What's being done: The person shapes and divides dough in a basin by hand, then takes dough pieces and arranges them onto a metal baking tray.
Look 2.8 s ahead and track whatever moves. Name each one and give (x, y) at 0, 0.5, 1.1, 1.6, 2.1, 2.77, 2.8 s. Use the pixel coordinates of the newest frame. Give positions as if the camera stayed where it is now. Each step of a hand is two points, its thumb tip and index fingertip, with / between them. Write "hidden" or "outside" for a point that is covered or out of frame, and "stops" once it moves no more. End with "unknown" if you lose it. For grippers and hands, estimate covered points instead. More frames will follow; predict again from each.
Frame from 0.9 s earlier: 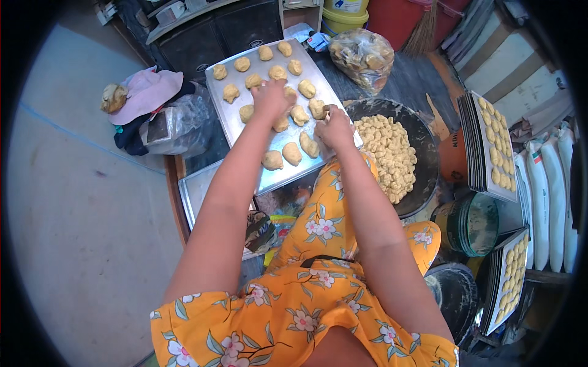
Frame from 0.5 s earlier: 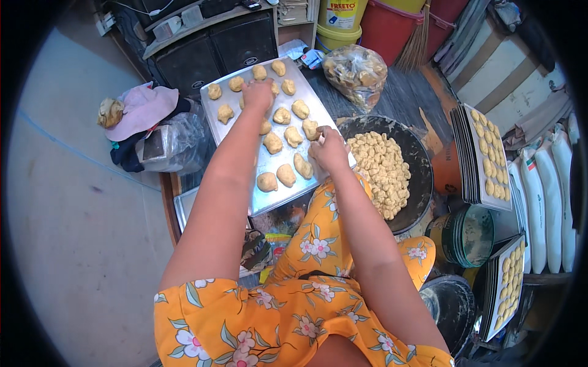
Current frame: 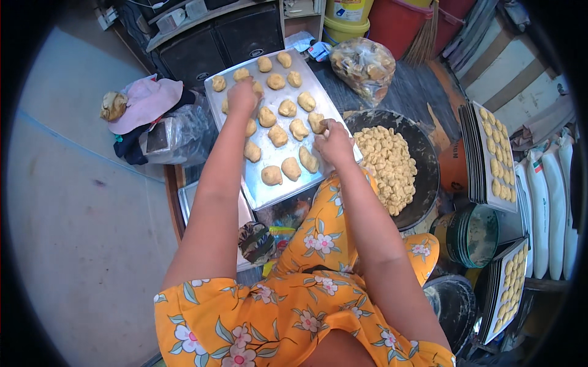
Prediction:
left hand: (260, 94)/(251, 78) (239, 100)/(227, 88) (243, 78)/(234, 66) (235, 79)/(222, 69) (249, 99)/(239, 82) (295, 87)/(298, 71) (300, 89)/(304, 72)

